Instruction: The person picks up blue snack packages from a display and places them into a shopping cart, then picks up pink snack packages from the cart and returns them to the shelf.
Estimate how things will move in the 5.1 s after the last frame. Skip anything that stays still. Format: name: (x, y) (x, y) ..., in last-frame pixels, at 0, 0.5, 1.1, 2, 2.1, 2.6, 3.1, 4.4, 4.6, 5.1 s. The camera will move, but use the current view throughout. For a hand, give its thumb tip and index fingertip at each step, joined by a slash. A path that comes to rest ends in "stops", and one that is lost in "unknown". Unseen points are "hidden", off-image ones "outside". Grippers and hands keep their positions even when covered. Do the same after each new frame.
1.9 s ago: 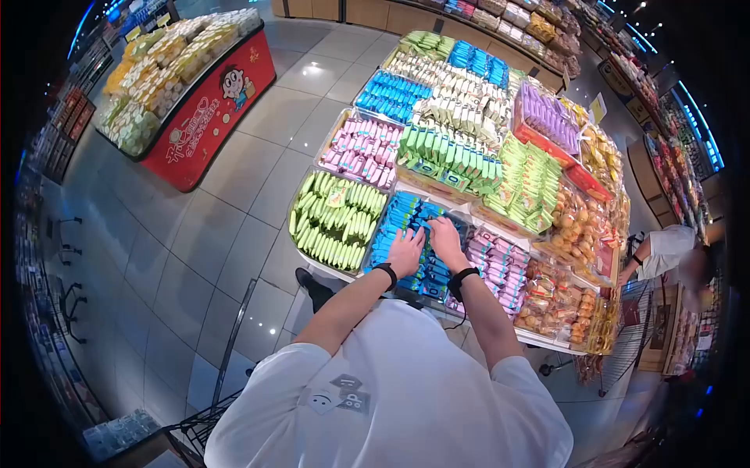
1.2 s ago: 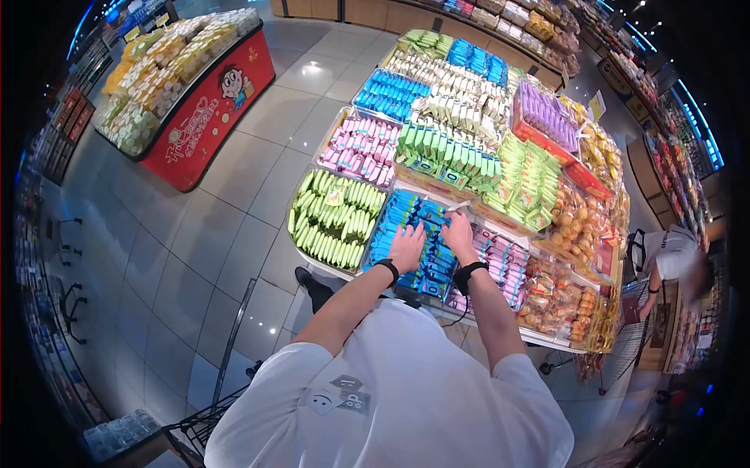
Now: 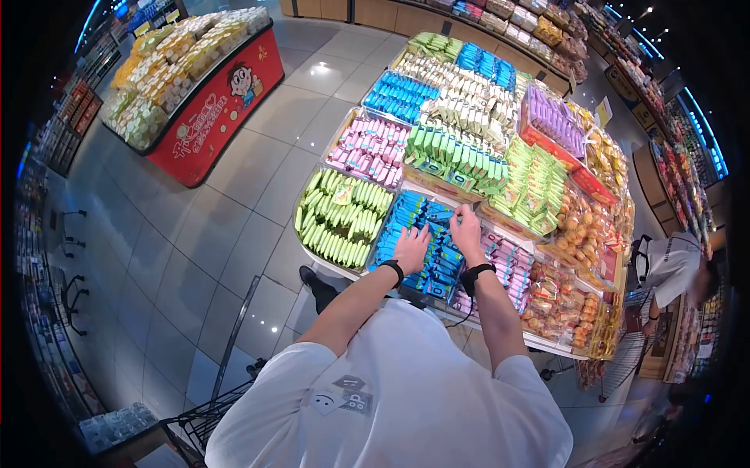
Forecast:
blue snack package: hidden hidden hidden hidden hidden (445, 278) (439, 289) stops
left hand: (419, 263)/(427, 233) (419, 261)/(427, 233) (419, 263)/(427, 234) (419, 261)/(428, 234) (421, 258)/(429, 232) (382, 274)/(381, 257) (412, 290)/(415, 280) (427, 295)/(430, 287) stops
right hand: (454, 215)/(458, 213) (443, 217)/(447, 208) (439, 220)/(434, 208) (438, 221)/(436, 217) (438, 222)/(436, 217) (458, 286)/(462, 279) (441, 294)/(453, 291) (440, 303)/(441, 293) (441, 302)/(441, 293) (455, 289)/(460, 282)

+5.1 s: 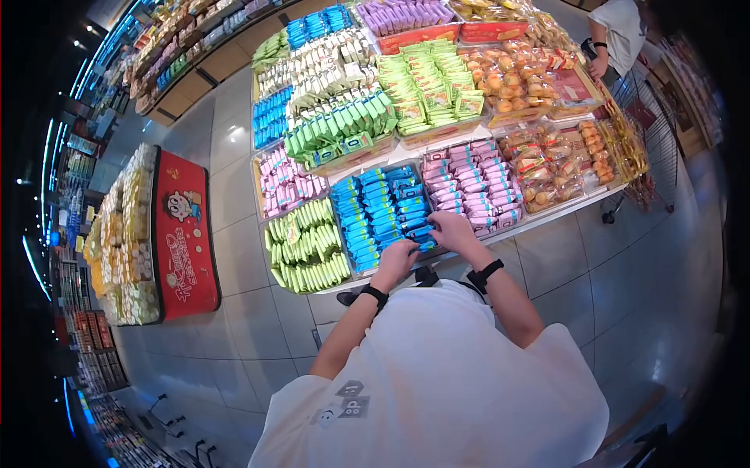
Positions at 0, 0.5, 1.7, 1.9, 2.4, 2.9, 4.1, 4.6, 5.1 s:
left hand: (419, 254)/(418, 248) (417, 254)/(417, 247) (418, 254)/(414, 234) (419, 254)/(416, 236) (418, 254)/(420, 237) (420, 250)/(420, 239) (417, 249)/(419, 239) (410, 252)/(413, 244) (398, 248)/(398, 236)
right hand: (431, 233)/(432, 223) (430, 234)/(432, 223) (432, 246)/(419, 235) (431, 243)/(420, 235) (434, 245)/(422, 234) (429, 226)/(430, 218) (423, 228)/(418, 220) (425, 227)/(408, 213) (420, 232)/(417, 231)

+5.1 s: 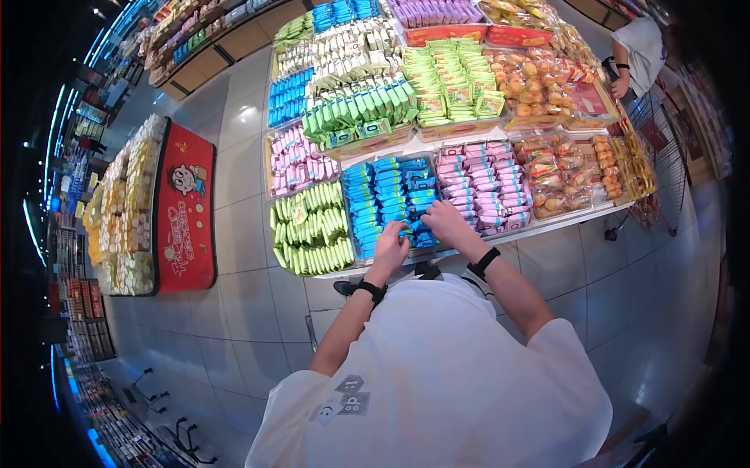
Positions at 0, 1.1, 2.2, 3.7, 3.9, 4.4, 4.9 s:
blue snack package: (417, 225) (422, 227) (433, 227) hidden hidden hidden hidden
left hand: (406, 238)/(407, 227) (411, 236)/(411, 227) (430, 240)/(427, 223) stops
right hand: (430, 225)/(426, 223) (438, 227)/(439, 226) (443, 234)/(434, 221) (442, 203)/(442, 198) (441, 206)/(443, 201) (430, 215)/(431, 206) (432, 215)/(423, 199)

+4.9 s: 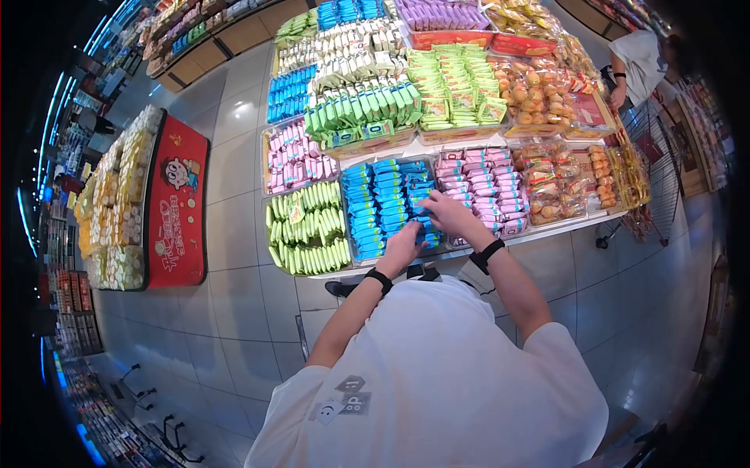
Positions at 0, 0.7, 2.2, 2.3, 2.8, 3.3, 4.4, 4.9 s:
right hand: (432, 219)/(423, 202) (437, 229)/(427, 220) (431, 215)/(428, 205) (429, 217)/(423, 204) (426, 209)/(421, 199) (435, 218)/(423, 212) (431, 211)/(429, 201) (428, 216)/(419, 198)

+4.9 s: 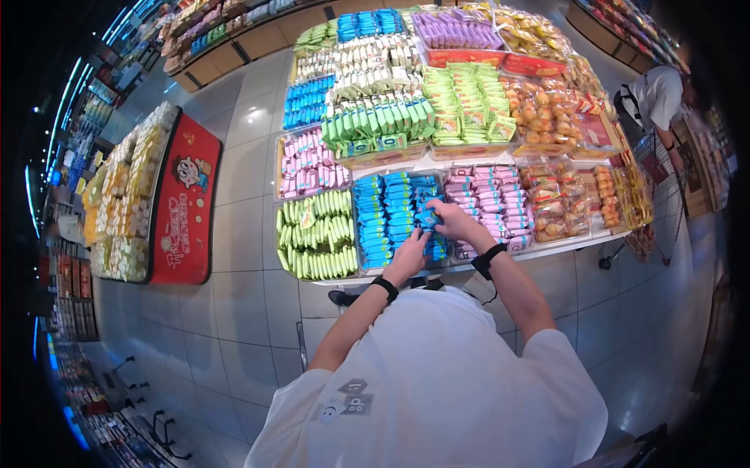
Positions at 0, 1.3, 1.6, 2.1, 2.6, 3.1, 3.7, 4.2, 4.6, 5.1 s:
left hand: (428, 258)/(429, 233) (428, 257)/(427, 232) (424, 237)/(418, 225) (427, 221)/(422, 214) (424, 230)/(426, 225) (423, 234)/(426, 228) (417, 239)/(424, 228) (416, 240)/(425, 227) (417, 241)/(425, 228) (420, 241)/(427, 220)
right hand: (436, 228)/(428, 210) (436, 232)/(431, 222) (439, 224)/(436, 211) (430, 230)/(432, 221) (439, 232)/(434, 224) (438, 232)/(436, 227) (440, 208)/(435, 200) (439, 212)/(436, 202) (438, 220)/(435, 212) (438, 219)/(432, 216)

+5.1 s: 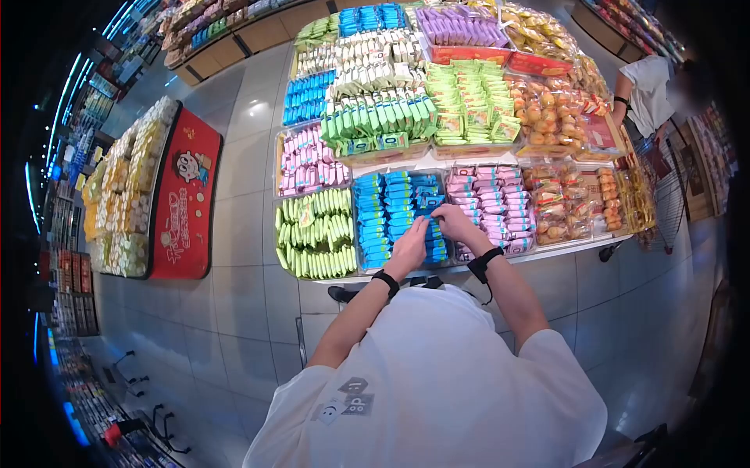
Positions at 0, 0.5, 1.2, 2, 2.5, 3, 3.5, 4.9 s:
blue snack package: (430, 200) (429, 199) (430, 197) (427, 209) (426, 215) (429, 212) hidden hidden
right hand: (438, 220)/(432, 216) (439, 202)/(437, 195) (433, 202)/(436, 189) (436, 216)/(425, 202) (436, 214)/(426, 211) (435, 207)/(428, 204) (434, 195)/(432, 184) (438, 205)/(433, 203)

